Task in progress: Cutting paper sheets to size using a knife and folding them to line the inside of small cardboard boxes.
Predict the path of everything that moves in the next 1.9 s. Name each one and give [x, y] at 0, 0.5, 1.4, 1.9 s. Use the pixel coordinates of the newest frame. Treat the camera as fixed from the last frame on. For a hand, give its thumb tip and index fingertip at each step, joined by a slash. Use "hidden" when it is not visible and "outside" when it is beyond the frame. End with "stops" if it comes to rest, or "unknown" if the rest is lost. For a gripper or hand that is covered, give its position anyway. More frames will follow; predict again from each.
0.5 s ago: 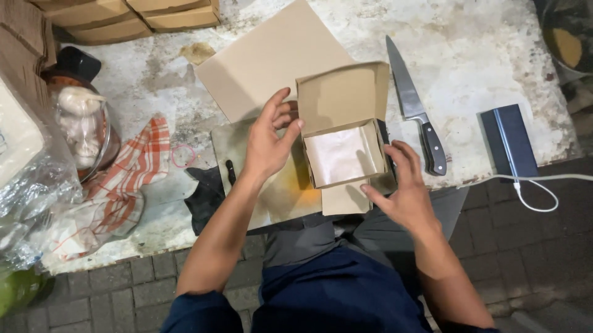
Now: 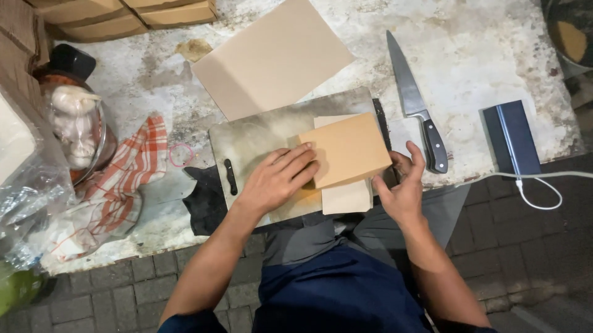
small brown cardboard box: [345, 153] [339, 151] [319, 87] outside
left hand: [310, 170]/[318, 165] [331, 201]/[332, 183] [283, 167]/[257, 128] [302, 153]/[279, 121]
right hand: [376, 177]/[412, 144] [389, 181]/[377, 163] [358, 101]/[366, 86] outside

